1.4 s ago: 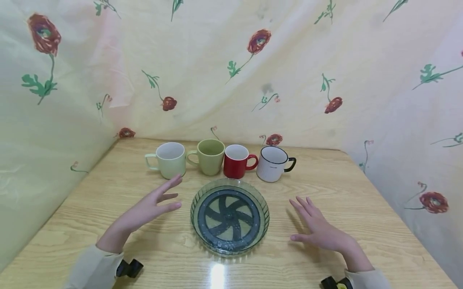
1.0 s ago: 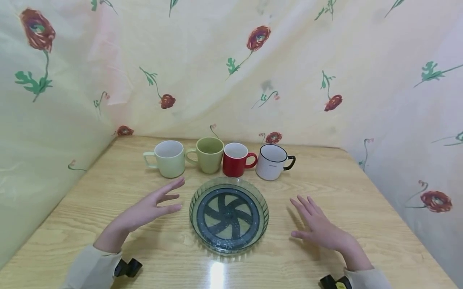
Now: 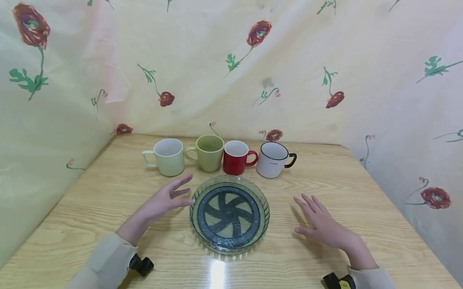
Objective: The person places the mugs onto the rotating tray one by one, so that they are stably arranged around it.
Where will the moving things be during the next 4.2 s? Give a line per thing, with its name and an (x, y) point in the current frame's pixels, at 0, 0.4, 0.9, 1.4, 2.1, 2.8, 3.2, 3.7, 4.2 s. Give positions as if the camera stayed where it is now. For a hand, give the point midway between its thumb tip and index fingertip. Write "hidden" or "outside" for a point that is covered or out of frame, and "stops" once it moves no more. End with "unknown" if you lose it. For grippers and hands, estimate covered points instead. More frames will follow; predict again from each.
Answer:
left hand: (200, 188) (204, 194) (206, 201) stops
right hand: (301, 213) (302, 210) (301, 211) (302, 208) (301, 180) (304, 153) (300, 154) (300, 161) (300, 163)

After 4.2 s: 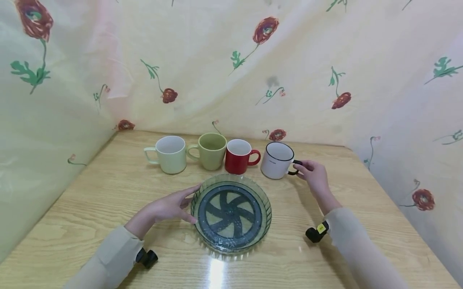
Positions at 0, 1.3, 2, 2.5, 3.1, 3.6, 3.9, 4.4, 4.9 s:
white mug with black rim and handle: (277, 161) (269, 164) (252, 170) (243, 173) (235, 180) (231, 182) (231, 184) (233, 184) (235, 184)
right hand: (303, 164) (297, 166) (283, 170) (274, 172) (266, 176) (262, 177) (262, 178) (264, 177) (265, 173)

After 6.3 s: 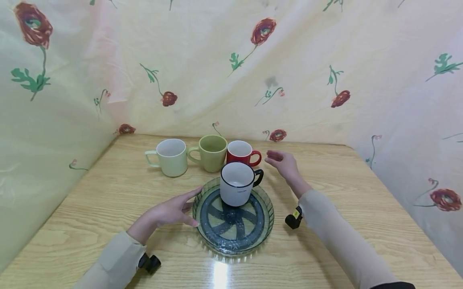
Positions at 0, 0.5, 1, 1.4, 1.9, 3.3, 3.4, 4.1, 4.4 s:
right hand: (274, 155) (272, 155) (268, 155) stops

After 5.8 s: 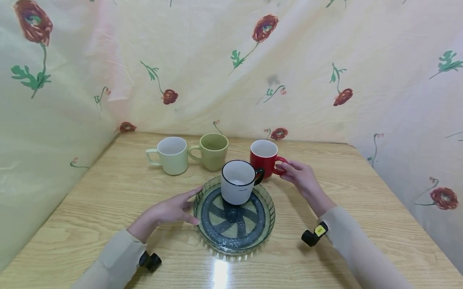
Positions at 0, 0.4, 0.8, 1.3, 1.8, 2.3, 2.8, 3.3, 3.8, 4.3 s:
red mug with white interior: (263, 159) (274, 161) (284, 167) (287, 176) (288, 181) (279, 186) (274, 185) (271, 184) (268, 182) (264, 179)
right hand: (288, 163) (299, 167) (311, 174) (316, 184) (317, 193) (308, 197) (303, 196) (301, 194) (297, 192) (292, 189)

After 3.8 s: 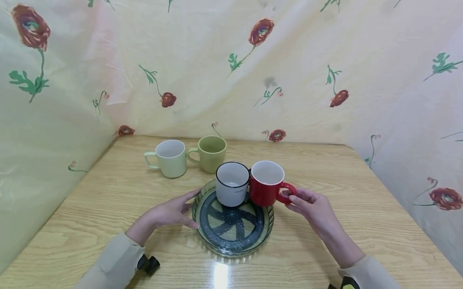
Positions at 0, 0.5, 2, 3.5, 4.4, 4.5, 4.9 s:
white mug with black rim and handle: (232, 184) (229, 184) (215, 191) (212, 196) stops
red mug with white interior: (266, 184) (262, 181) (245, 173) (240, 179) (238, 182) stops
right hand: (295, 193) (290, 190) (270, 183) (268, 188) (265, 189) (265, 190) (267, 193)

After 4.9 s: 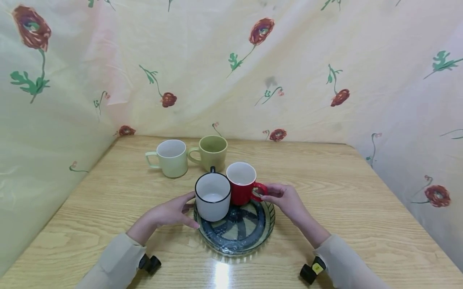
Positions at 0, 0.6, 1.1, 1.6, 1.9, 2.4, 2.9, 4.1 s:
right hand: (268, 193) (267, 190) (267, 188) (267, 186) (268, 183) (268, 183) (268, 188) (268, 189)

